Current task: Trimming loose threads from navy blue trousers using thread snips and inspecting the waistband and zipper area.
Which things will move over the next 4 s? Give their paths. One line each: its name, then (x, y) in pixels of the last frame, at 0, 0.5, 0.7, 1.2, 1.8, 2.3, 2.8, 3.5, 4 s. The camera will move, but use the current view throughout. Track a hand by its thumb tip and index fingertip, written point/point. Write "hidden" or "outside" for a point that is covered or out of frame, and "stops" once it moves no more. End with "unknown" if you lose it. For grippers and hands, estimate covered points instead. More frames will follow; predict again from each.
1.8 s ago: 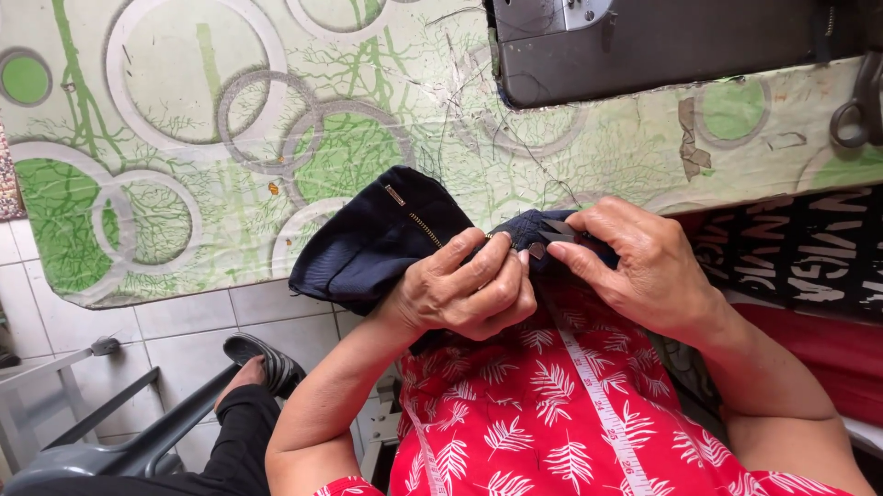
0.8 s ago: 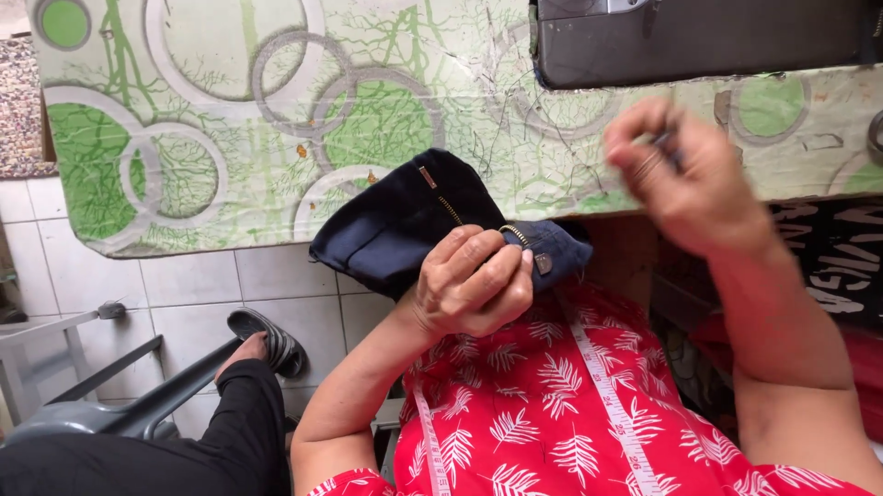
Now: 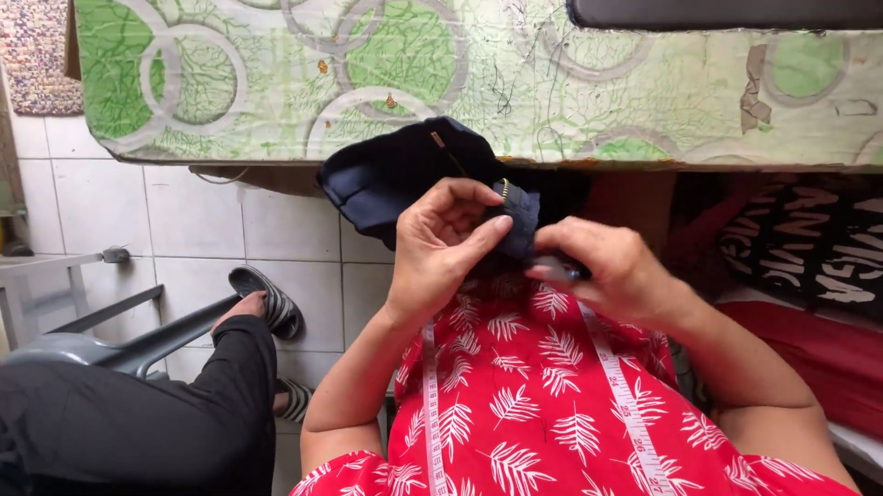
navy blue trousers: (421, 179) (415, 186) (408, 186) (413, 191) (409, 190) (412, 197) (409, 201) (410, 204) (403, 200)
blue-handled thread snips: (559, 269) (590, 202) (686, 81) (557, 230) (539, 233) (582, 206) (556, 230) (538, 225) (522, 224)
left hand: (500, 219)/(493, 196) (498, 226)/(482, 196) (492, 227)/(486, 194) (500, 230)/(496, 194) (502, 242)/(499, 206) (497, 241)/(496, 207) (493, 244)/(483, 203) (487, 239)/(484, 222) (463, 218)/(465, 218)
right hand: (539, 262)/(535, 242) (545, 191)/(549, 187) (623, 68)/(649, 62) (547, 240)/(549, 224) (530, 243)/(534, 234) (553, 219)/(558, 201) (528, 222)/(529, 221) (509, 237)/(508, 201) (510, 236)/(513, 206)

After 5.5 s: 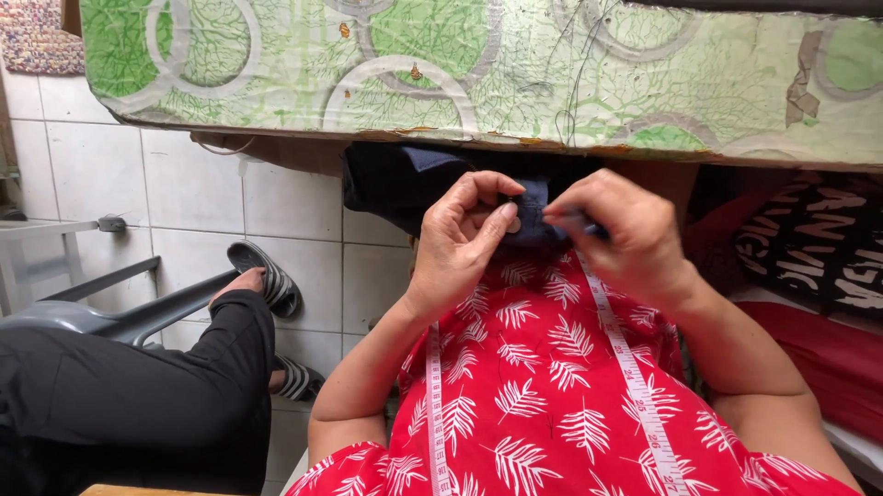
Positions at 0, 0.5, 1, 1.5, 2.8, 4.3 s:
navy blue trousers: (439, 179) (443, 177) (531, 205) (544, 186) (486, 219) (497, 204)
blue-handled thread snips: (582, 226) (585, 223) (628, 194) (630, 96) (565, 228) (561, 200)
left hand: (513, 204)/(518, 188) (518, 205)/(517, 183) (525, 207)/(522, 177) (511, 177)/(509, 185) (500, 247)/(488, 202) (494, 221)/(491, 225)
right hand: (559, 215)/(561, 207) (541, 246)/(547, 179) (587, 188)/(584, 196) (577, 108)/(601, 145) (522, 214)/(523, 213) (530, 209)/(533, 182)

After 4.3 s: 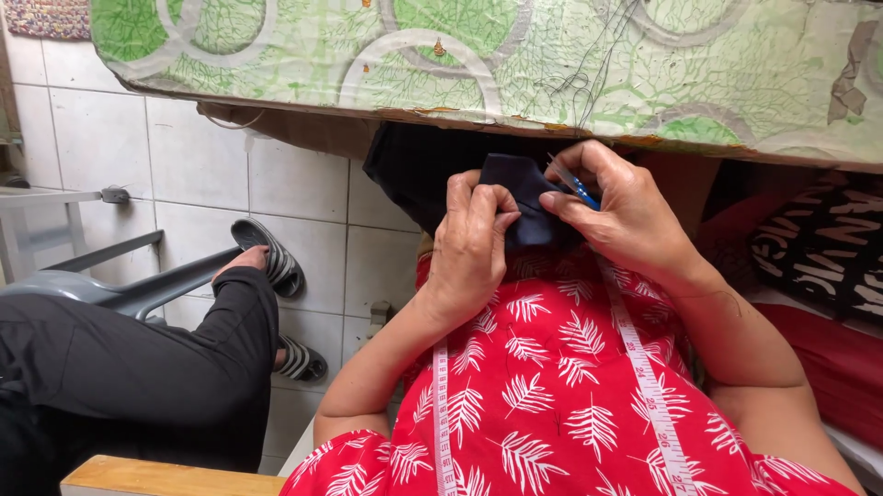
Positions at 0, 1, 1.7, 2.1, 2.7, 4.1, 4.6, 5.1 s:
navy blue trousers: (513, 190) (513, 187) (505, 173) (510, 192) (514, 187) (529, 185) (513, 187) (513, 173)
blue-handled thread snips: (579, 189) (545, 214) (533, 214) (581, 199) (573, 215) (598, 196) (573, 189) (530, 191)
left hand: (510, 208)/(506, 211) (510, 204)/(503, 210) (508, 202)/(505, 206) (493, 196)/(496, 175) (516, 208)/(519, 166) (528, 203)/(530, 169) (496, 174)/(495, 177) (505, 178)/(501, 186)
right hand: (547, 197)/(552, 169) (544, 221)/(553, 216) (530, 224)/(546, 218) (545, 198)/(558, 162) (550, 202)/(544, 187) (563, 191)/(567, 191) (551, 203)/(568, 173) (528, 198)/(543, 194)

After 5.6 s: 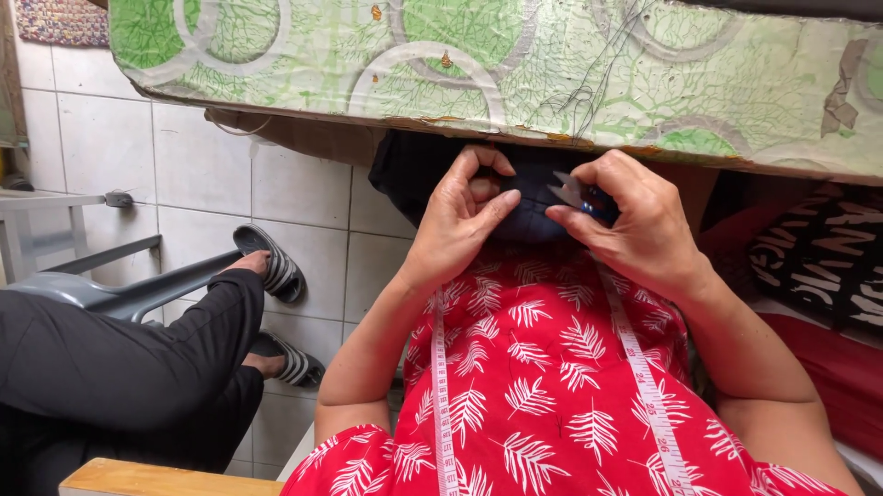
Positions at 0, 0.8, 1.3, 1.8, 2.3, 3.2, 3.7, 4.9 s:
navy blue trousers: (524, 193) (533, 196) (544, 192) (546, 191) (547, 187) (553, 186) (557, 186) (551, 190)
blue-handled thread snips: (582, 198) (689, 175) (577, 248) (619, 216) (617, 202) (590, 212) (594, 210) hidden
left hand: (514, 195)/(512, 174) (522, 192)/(532, 183) (534, 188)/(543, 175) (534, 187)/(541, 173) (546, 193)/(546, 171) (549, 195)/(547, 173) (550, 196)/(548, 173) (538, 199)/(542, 170)
right hand: (553, 206)/(569, 186) (643, 167)/(646, 181) (570, 236)/(563, 216) (590, 227)/(610, 203) (578, 209)/(596, 190) (586, 222)/(593, 210) (586, 221)/(596, 209) (658, 165)/(646, 170)

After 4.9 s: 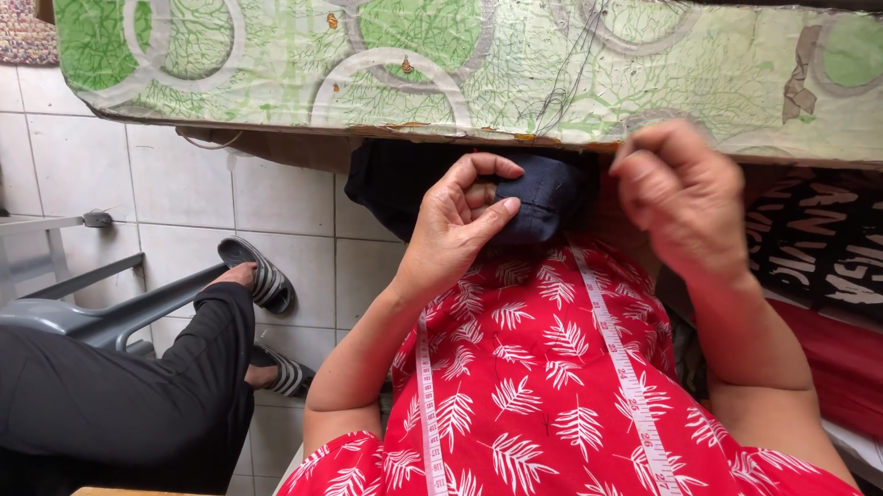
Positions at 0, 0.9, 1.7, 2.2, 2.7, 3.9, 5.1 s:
navy blue trousers: (524, 190) (499, 183) (512, 177) (517, 188) (513, 199) (489, 11) (450, 6)
blue-handled thread snips: hidden (562, 198) (538, 202) (784, 52) outside stops
left hand: (512, 200)/(515, 170) (534, 210)/(536, 191) (513, 187)/(514, 195) (516, 203)/(505, 183) (525, 258)/(540, 238) unknown
right hand: (627, 160)/(616, 165) (531, 189)/(535, 188) (540, 210)/(548, 204) (753, 60)/(768, 30) (590, 238)/(566, 221) unknown

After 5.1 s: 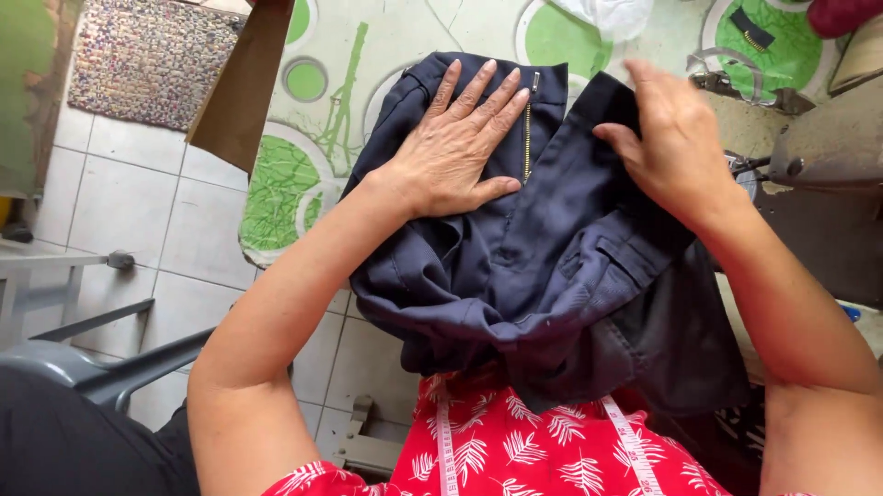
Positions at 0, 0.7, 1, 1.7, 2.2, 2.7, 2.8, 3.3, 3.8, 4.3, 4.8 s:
navy blue trousers: (531, 241) (546, 231) (546, 233) (542, 239) (543, 234) (544, 243) (542, 236) (533, 242) (536, 235) (525, 250) (529, 260)
left hand: (521, 187)/(529, 93) (532, 119)/(543, 107) (561, 106)/(540, 107) (531, 96)/(518, 64) (564, 85)/(565, 93) (559, 86)/(553, 81) (551, 89)/(537, 76) (560, 76)/(542, 64) (500, 200)/(515, 181) (490, 237)/(513, 187) (509, 248)/(512, 210)
right hand: (604, 129)/(629, 68) (592, 107)/(598, 97) (597, 103)/(600, 101) (590, 114)/(592, 91) (584, 104)/(592, 92) (593, 109)/(610, 99) (592, 107)/(611, 92) (543, 195)/(552, 114) (546, 202)/(542, 120) (540, 234)/(511, 203) (557, 226)/(539, 225)

